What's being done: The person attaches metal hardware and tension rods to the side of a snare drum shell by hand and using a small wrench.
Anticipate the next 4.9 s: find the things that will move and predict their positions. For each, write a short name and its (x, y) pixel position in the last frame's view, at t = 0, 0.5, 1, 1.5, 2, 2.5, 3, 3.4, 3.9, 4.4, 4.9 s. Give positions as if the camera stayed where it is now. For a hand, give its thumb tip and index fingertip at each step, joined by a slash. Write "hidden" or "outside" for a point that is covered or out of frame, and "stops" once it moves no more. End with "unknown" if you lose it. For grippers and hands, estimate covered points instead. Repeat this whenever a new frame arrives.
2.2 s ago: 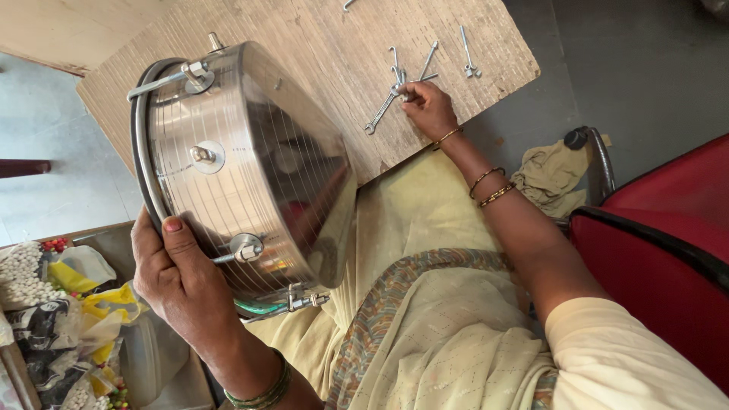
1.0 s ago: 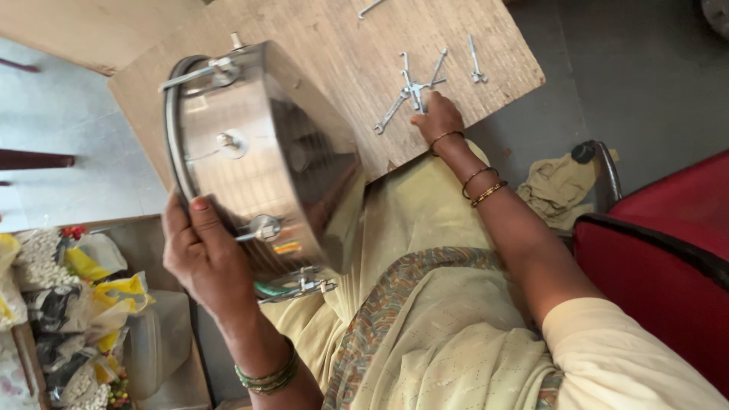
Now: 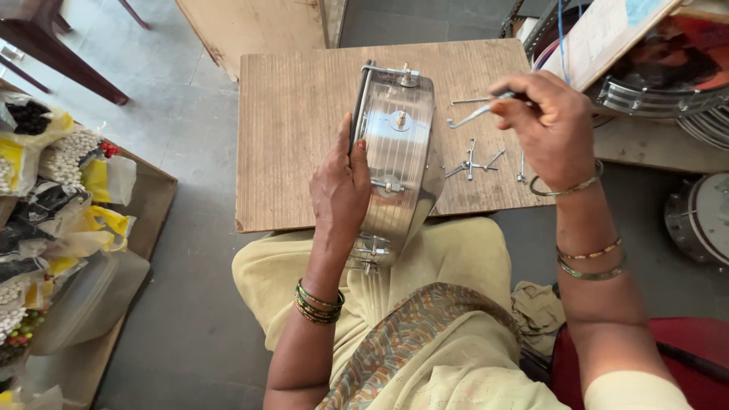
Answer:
steel snare drum: (393, 165) (395, 165) (398, 171) (396, 166) (409, 168) (411, 169) (408, 169) (402, 170) stops
hooked metal tension rod: (474, 114) (411, 114) (410, 117) (432, 116) (410, 127) (404, 121) (399, 125) (391, 125) (389, 122) stops
left hand: (360, 145)/(347, 115) (364, 151)/(350, 119) (367, 155)/(355, 124) (361, 154)/(348, 122) (378, 152)/(367, 121) (382, 156)/(367, 112) (372, 159)/(359, 103) (369, 157)/(353, 102) stops
right hand: (494, 97)/(492, 89) (404, 101)/(402, 79) (400, 99)/(396, 82) (446, 112)/(448, 100) (430, 135)/(443, 117) (423, 134)/(435, 121) (412, 148)/(428, 128) (406, 148)/(418, 134) (401, 142)/(416, 128) (416, 137)/(420, 117) (413, 134)/(417, 115)

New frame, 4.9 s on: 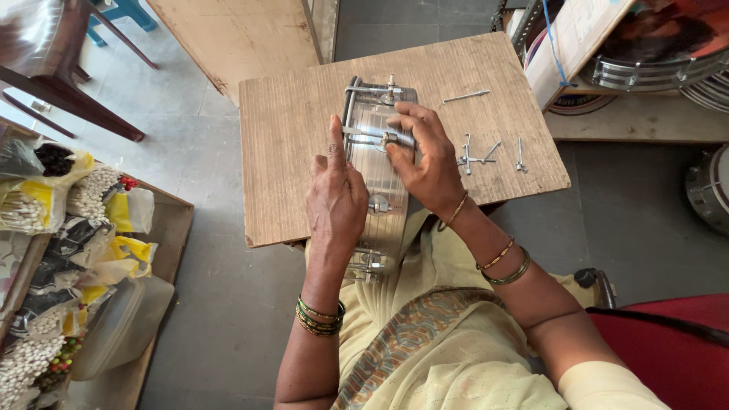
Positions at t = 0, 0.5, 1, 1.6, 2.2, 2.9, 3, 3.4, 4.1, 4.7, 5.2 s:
steel snare drum: (382, 177) (379, 175) (380, 174) (381, 179) (372, 182) (362, 183) (358, 182) (358, 183) (359, 181) (376, 180) (377, 182)
hooked metal tension rod: (366, 133) (363, 125) (362, 122) (362, 126) (364, 133) (354, 135) (354, 136) (352, 143) (346, 145) (362, 142) (365, 144)
left hand: (347, 167)/(328, 116) (345, 161)/(324, 107) (346, 159)/(320, 110) (348, 140)/(329, 112) (335, 125)/(335, 122) (327, 127)/(322, 135) (326, 129)/(322, 137) (324, 138)/(328, 144) (347, 154)/(330, 143) (357, 154)/(331, 129) (355, 153)/(336, 133)
right hand: (391, 144)/(393, 126) (387, 136)/(390, 124) (390, 124)/(397, 127) (387, 130)/(392, 124) (387, 131)/(386, 126) (378, 135)/(386, 137) (374, 137)/(384, 139) (372, 146)/(381, 141) (372, 150)/(382, 147) (391, 146)/(397, 141) (393, 144)/(398, 140)

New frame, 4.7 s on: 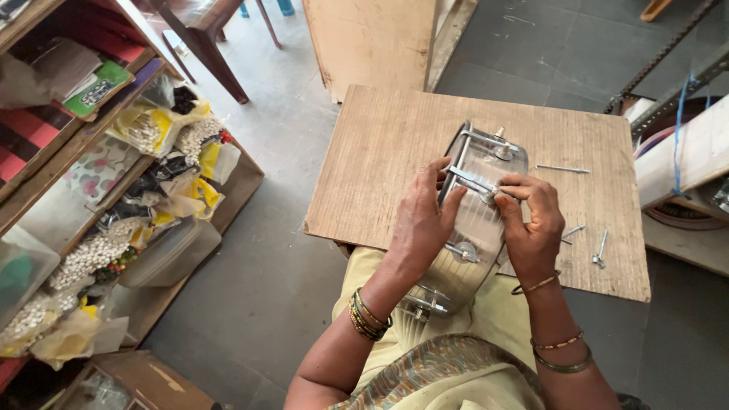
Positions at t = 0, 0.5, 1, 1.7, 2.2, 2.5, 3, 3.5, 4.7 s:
hooked metal tension rod: (470, 180) (475, 180) (476, 177) (477, 180) (475, 177) (474, 173) (475, 165) (484, 169) (467, 201)
left hand: (461, 189)/(446, 158) (460, 188)/(448, 163) (454, 190)/(442, 167) (454, 188)/(444, 165) (448, 187)/(436, 165) (446, 187)/(435, 166) (446, 189)/(435, 167) (447, 189)/(435, 166) (429, 231)/(417, 204)
right hand: (496, 194)/(504, 191) (499, 193)/(505, 191) (493, 193)/(506, 188) (494, 194)/(504, 189) (493, 195)/(496, 184) (491, 194)/(494, 184) (482, 195)/(493, 182) (490, 187)/(493, 182) (472, 230)/(480, 221)

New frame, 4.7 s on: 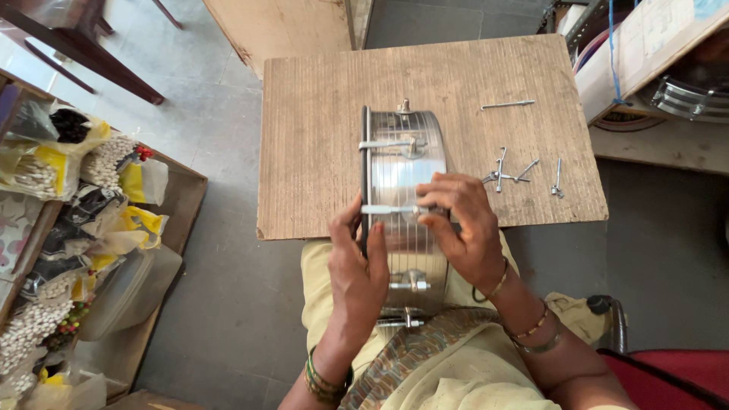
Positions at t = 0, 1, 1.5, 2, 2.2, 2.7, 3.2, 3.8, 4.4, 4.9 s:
steel snare drum: (404, 214) (413, 224) (410, 236) (405, 240) (412, 236) (416, 242) (414, 245) (407, 210) (403, 176) (407, 189)
hooked metal tension rod: (390, 210) (408, 230) (413, 257) (409, 268) (410, 269) (410, 269) (410, 269) (410, 269) (410, 269) hidden
left hand: (375, 227)/(356, 199) (384, 248)/(368, 220) (384, 188)/(342, 152) (387, 154)/(371, 129) (374, 157)/(378, 134) (417, 181)/(392, 178) (414, 184)/(390, 181) (403, 158)/(382, 155) (404, 217)/(383, 212) (375, 236)/(357, 198)
right hand: (417, 216)/(423, 203) (427, 236)/(431, 223) (424, 247)/(428, 235) (430, 247)/(426, 236) (428, 185)/(429, 159) (426, 176)/(429, 166) (423, 180)/(427, 171) (413, 155)/(417, 145) (413, 222)/(419, 209) (408, 282)/(411, 269)

